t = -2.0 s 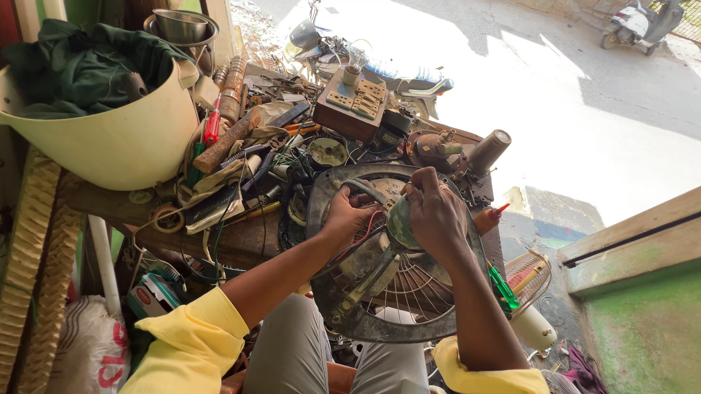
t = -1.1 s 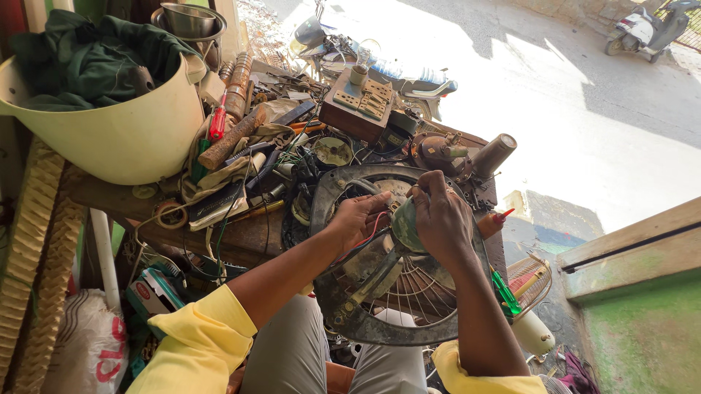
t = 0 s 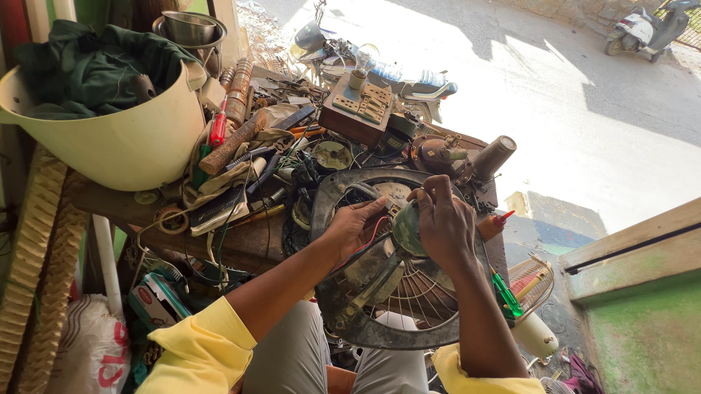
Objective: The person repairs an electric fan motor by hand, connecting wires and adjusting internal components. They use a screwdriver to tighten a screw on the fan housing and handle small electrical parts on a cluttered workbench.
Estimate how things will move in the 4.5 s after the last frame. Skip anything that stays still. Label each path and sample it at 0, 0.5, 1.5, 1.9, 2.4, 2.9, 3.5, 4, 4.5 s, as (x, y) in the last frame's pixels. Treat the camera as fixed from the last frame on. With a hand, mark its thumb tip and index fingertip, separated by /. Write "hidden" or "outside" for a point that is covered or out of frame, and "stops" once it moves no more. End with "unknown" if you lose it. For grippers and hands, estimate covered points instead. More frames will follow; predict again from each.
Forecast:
left hand: (379, 202)/(382, 205) (381, 209)/(385, 205) (386, 211)/(383, 199) (387, 210)/(380, 195) (379, 205)/(382, 200) (382, 194)/(387, 201) (379, 197)/(383, 203) (386, 216)/(388, 210) (388, 211)/(390, 207)

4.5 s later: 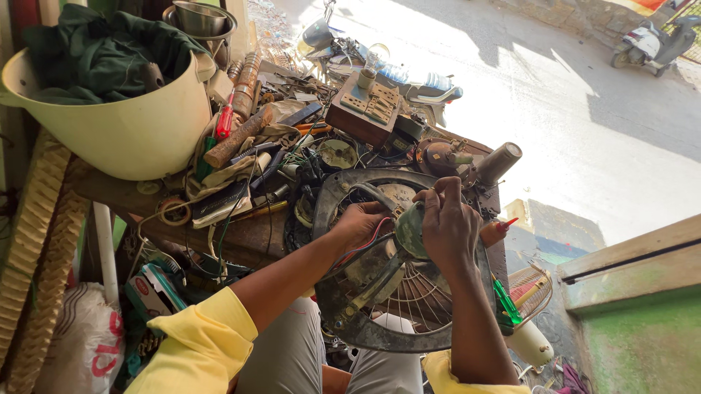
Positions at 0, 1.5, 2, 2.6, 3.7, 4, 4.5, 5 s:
left hand: (392, 212)/(395, 208) (373, 195)/(383, 205) (382, 196)/(387, 203) (390, 205)/(385, 203) stops
right hand: (430, 189)/(436, 188) (428, 189)/(436, 187) (426, 187)/(431, 187) (410, 188)/(410, 182) (407, 206)/(401, 202) (404, 202)/(398, 203) (394, 186)/(393, 185) (402, 172)/(389, 166)

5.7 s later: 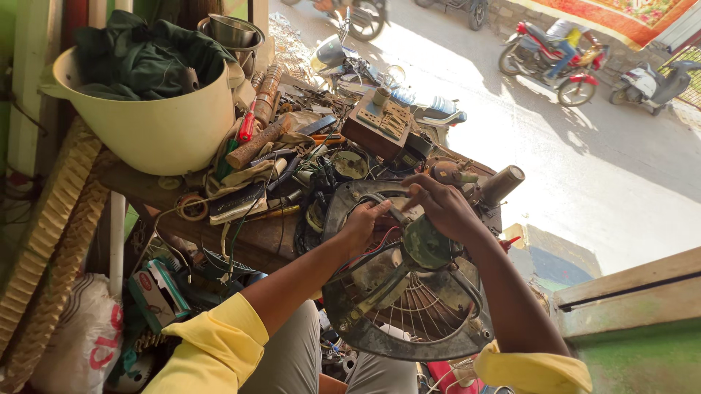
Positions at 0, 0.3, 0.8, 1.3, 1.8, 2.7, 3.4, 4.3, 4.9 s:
left hand: (386, 200)/(392, 208) (386, 200)/(390, 205) (386, 200)/(391, 207) (385, 199)/(390, 206) (387, 200)/(396, 210) (386, 199)/(389, 207) (386, 199)/(388, 208) (407, 222)/(406, 210) (407, 221)/(408, 209)
right hand: (414, 187)/(403, 182) (411, 186)/(412, 194) (408, 189)/(413, 189) (406, 188)/(413, 188) (411, 204)/(419, 188) (457, 269)/(456, 259) (452, 307)/(463, 290) (429, 352)/(431, 339) (470, 352)/(480, 343)

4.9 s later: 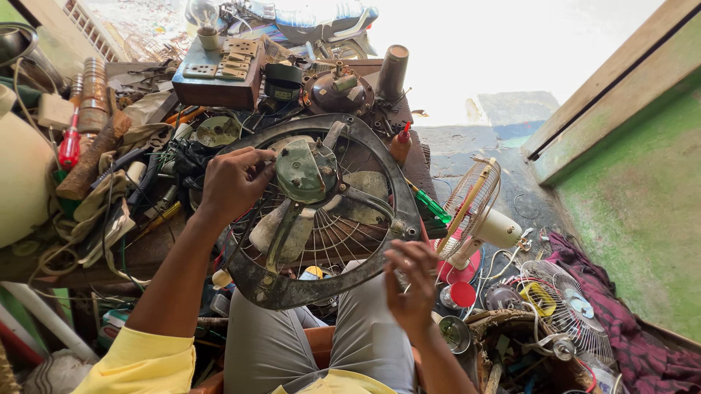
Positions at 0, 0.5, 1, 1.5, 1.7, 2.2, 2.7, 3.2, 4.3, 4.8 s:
dark metal exhaust fan with green motor: (314, 208) (315, 209) (320, 205) (325, 201) (325, 201) (325, 201) (328, 198) (331, 198) stops
worn black booklet with white pages: (109, 225) (109, 225) (109, 225) (109, 225) (109, 225) (109, 225) (127, 221) (143, 216) (128, 211) (116, 194)
dirty beige rag: (99, 195) (99, 195) hidden hidden hidden (98, 205) (113, 193) hidden hidden hidden
thick worn wooden handle: (90, 159) (90, 159) (90, 159) (90, 159) (90, 159) (90, 159) (90, 159) (88, 153) (112, 135) (112, 135)
left hand: (276, 167)/(274, 154) (282, 165)/(278, 153) (148, 171)/(127, 169) (123, 178)/(128, 175) (121, 177)/(129, 176) (198, 202)/(189, 182) (200, 200)/(215, 165) (165, 181)/(174, 146) (131, 229)/(124, 177) (94, 183)/(107, 186)
right hand: (388, 262)/(389, 252) (411, 257)/(421, 237) (415, 258)/(422, 241) (412, 264)/(416, 254) (410, 264)/(413, 252) (391, 263)/(393, 255) (363, 261)/(367, 253) (343, 287)/(353, 262) stops

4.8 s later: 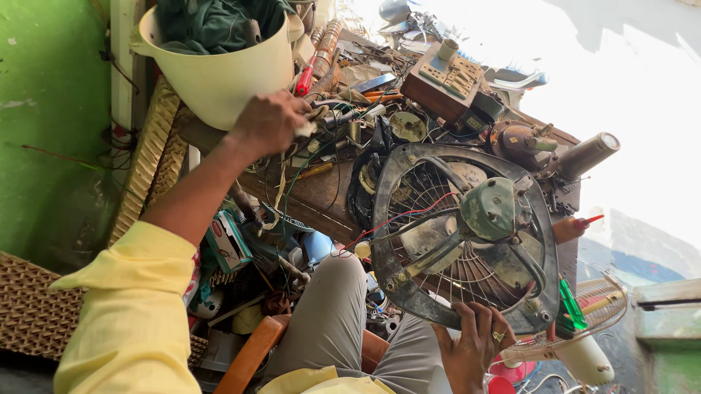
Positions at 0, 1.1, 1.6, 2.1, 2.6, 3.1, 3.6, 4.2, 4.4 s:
dark metal exhaust fan with green motor: (463, 238) (462, 237) (463, 237) (471, 234) (485, 224) (469, 236) (475, 240) (468, 233) (466, 232)
left hand: (298, 115)/(303, 122) (319, 178)/(307, 152) (359, 173)/(341, 159) (379, 217)/(365, 175) (380, 205)/(392, 189) (350, 169)/(359, 154) (352, 163)/(353, 157) (358, 171)/(355, 167) (365, 177)/(361, 172)
right hand: (430, 320)/(457, 306) (427, 320)/(455, 303) (445, 314)/(459, 307) (458, 299)/(481, 310) (486, 310)/(498, 309) (447, 300)/(469, 311) (455, 312)/(468, 312) (457, 324)/(474, 305) (454, 319)/(469, 304)

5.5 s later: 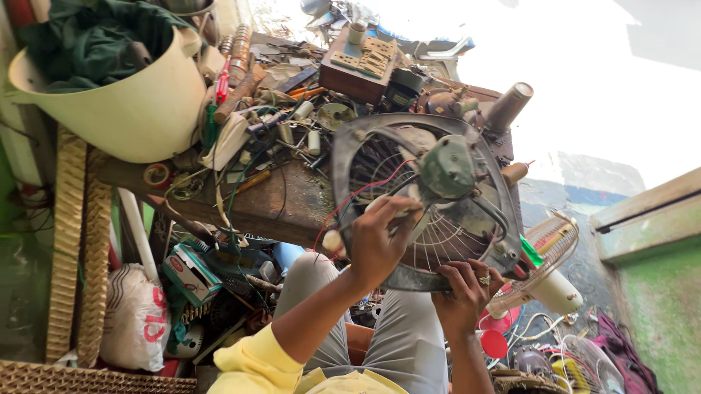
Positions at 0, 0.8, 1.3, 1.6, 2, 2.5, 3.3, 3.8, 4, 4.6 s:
worn black booklet with white pages: (227, 142) (227, 142) (227, 142) (227, 142) (227, 142) (227, 142) (223, 144) (209, 130) (230, 145) (243, 156)
small metal screw: (422, 208) (306, 177) hidden hidden hidden hidden hidden hidden hidden hidden
left hand: (418, 214)/(417, 205) (302, 183)/(302, 174) (303, 137)/(306, 139) (306, 150)/(317, 154) (296, 142)/(306, 149) (297, 127)/(311, 124) (278, 128)/(287, 128) (286, 116)/(285, 124) (293, 168)/(299, 155) (312, 169)/(306, 154)
right hand: (436, 282)/(441, 269) (396, 290)/(437, 264) (398, 290)/(438, 265) (398, 287)/(436, 263) (397, 286)/(434, 263) (399, 286)/(435, 262) (400, 287)/(434, 262) (400, 286)/(432, 264) (400, 286)/(432, 262) (396, 292)/(439, 266)

